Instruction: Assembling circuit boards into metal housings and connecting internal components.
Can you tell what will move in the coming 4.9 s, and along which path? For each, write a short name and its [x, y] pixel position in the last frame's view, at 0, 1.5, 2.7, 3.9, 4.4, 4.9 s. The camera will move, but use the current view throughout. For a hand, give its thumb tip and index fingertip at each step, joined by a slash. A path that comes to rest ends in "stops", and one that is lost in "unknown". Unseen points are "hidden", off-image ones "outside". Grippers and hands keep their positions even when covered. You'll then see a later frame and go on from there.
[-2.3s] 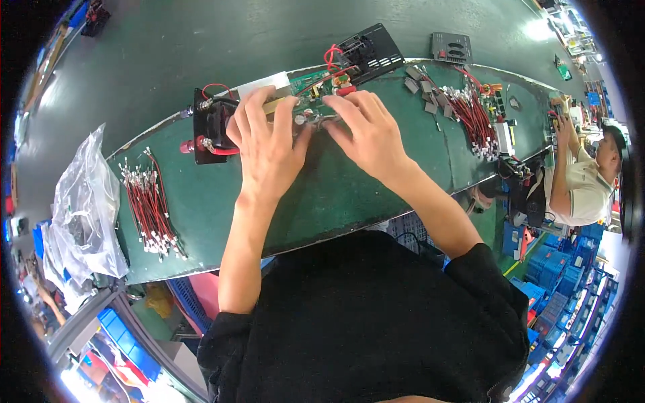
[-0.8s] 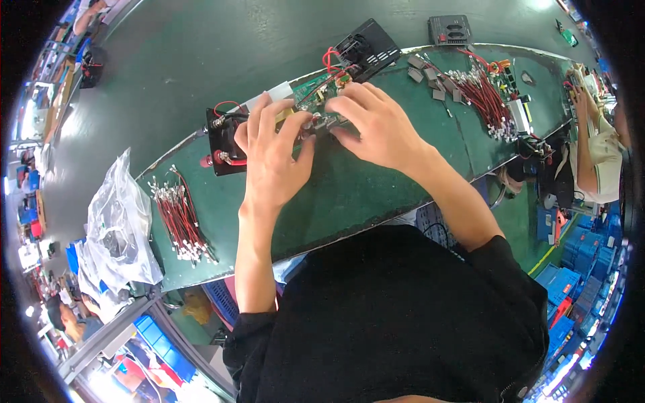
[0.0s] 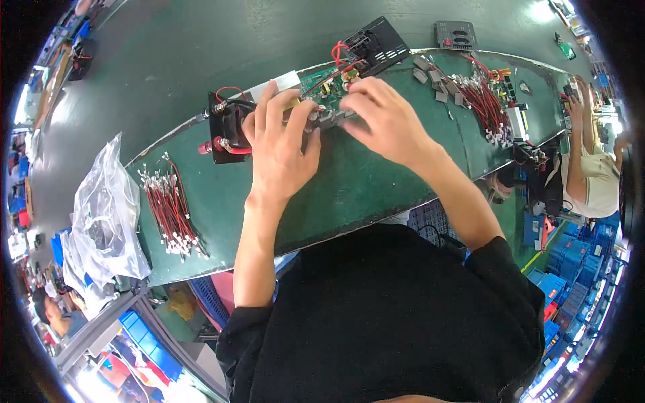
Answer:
small gray insulating sleeve: hidden hidden [461, 101] [462, 99] [422, 102] [366, 109]
left hand: [311, 131]/[315, 105] [330, 128]/[320, 100] [383, 160]/[393, 150] [342, 118]/[350, 107] [368, 156]/[364, 145] [339, 121]/[331, 93]
right hand: [351, 121]/[351, 108] [354, 115]/[352, 89] [456, 102]/[461, 99] [470, 104]/[471, 98] [391, 164]/[390, 142] [380, 118]/[375, 106]

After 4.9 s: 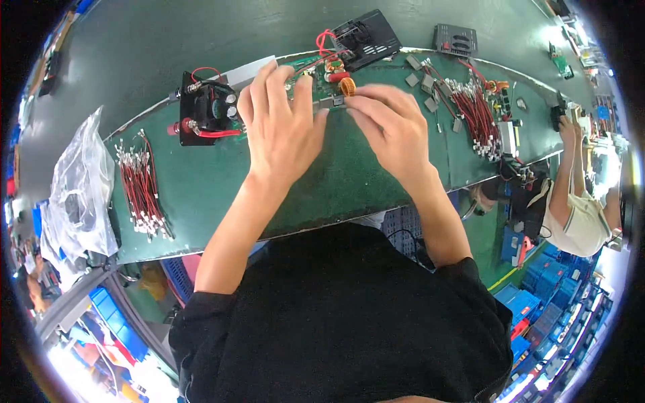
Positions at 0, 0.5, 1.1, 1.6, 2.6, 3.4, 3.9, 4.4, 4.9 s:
green circuit board assembly with wired black end panels: [282, 93] [284, 91] [287, 89] [290, 88] [293, 85] [260, 96] [166, 92] [164, 114] [339, 112]
ribbed gray metal housing: hidden hidden hidden hidden hidden [430, 252] [430, 252] [423, 245] [488, 278]
left hand: [316, 112]/[309, 82] [298, 113]/[282, 79] [291, 110]/[267, 60] [289, 110]/[266, 61] [270, 112]/[233, 71] [259, 165]/[259, 147] [138, 157]/[125, 139] [109, 206]/[112, 196] [413, 290]/[408, 285]
right hand: [359, 112]/[355, 99] [350, 104]/[348, 79] [324, 109]/[323, 92] [324, 112]/[320, 94] [332, 115]/[339, 75] [394, 259]/[400, 256] [418, 253]/[423, 250] [428, 255]/[427, 254] [476, 309]/[480, 304]

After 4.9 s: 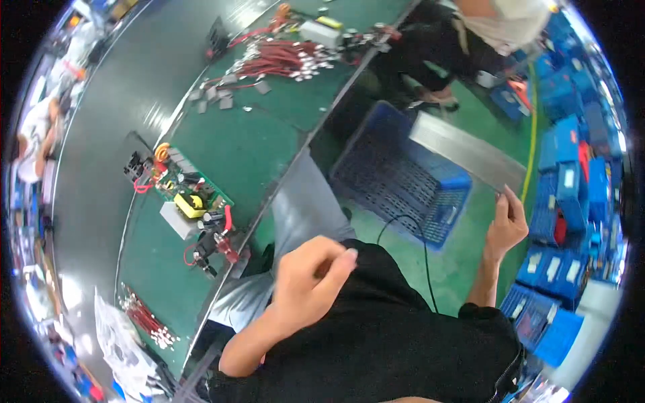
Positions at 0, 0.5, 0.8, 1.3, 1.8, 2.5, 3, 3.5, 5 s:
green circuit board assembly with wired black end panels: [186, 196] [186, 196] [186, 196] [186, 196] hidden hidden hidden hidden [243, 184]
ribbed gray metal housing: [468, 152] [149, 248] [118, 279] [121, 277] [74, 242] [88, 260] [101, 251] [95, 246] [168, 255]
left hand: [345, 266]/[337, 265] [180, 251]/[192, 228] [115, 283]/[121, 247] [128, 269]/[122, 262] [89, 268]/[91, 270] [96, 280]/[94, 277] [127, 272]/[101, 269] [124, 276]/[108, 269] [143, 274]/[135, 263]
right hand: [500, 190]/[500, 181] [328, 259]/[300, 209] [235, 363]/[134, 266] [187, 312]/[117, 260] [138, 282]/[83, 233] [143, 294]/[94, 245] [151, 285]/[110, 237] [146, 291]/[99, 241] [303, 202]/[288, 186]

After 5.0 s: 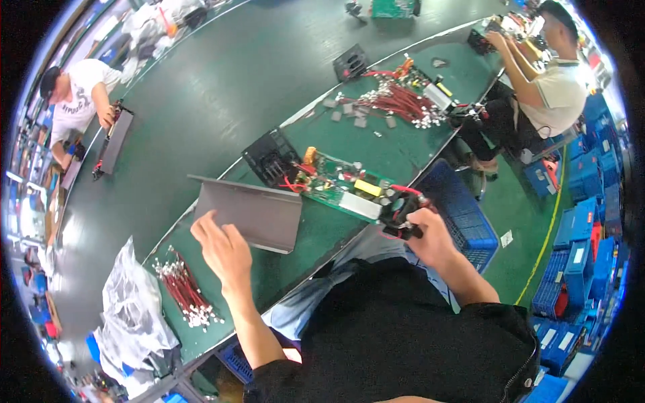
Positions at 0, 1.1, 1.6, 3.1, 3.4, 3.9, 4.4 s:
green circuit board assembly with wired black end panels: [353, 188] [367, 210] [365, 214] [369, 215] [369, 212] [373, 203] [374, 196]
left hand: [224, 227]/[217, 213] [277, 206]/[259, 178] [270, 214]/[254, 173] [276, 217]/[257, 177] [275, 216]/[257, 177] [274, 237]/[248, 201] [273, 233]/[250, 207]
right hand: [414, 217]/[401, 202] [447, 242]/[419, 215] [438, 243]/[409, 221] [441, 238]/[413, 219] [443, 238]/[414, 216] [446, 235]/[416, 212] [447, 234]/[418, 213]

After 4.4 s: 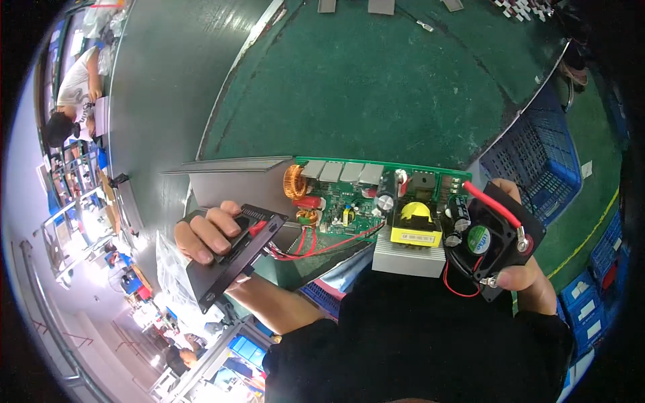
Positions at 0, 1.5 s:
green circuit board assembly with wired black end panels: [385, 207] [357, 183]
ribbed gray metal housing: [242, 189] [254, 173]
left hand: [233, 284]/[202, 255] [199, 195]/[190, 195]
right hand: [504, 277]/[484, 184] [461, 234]/[452, 178]

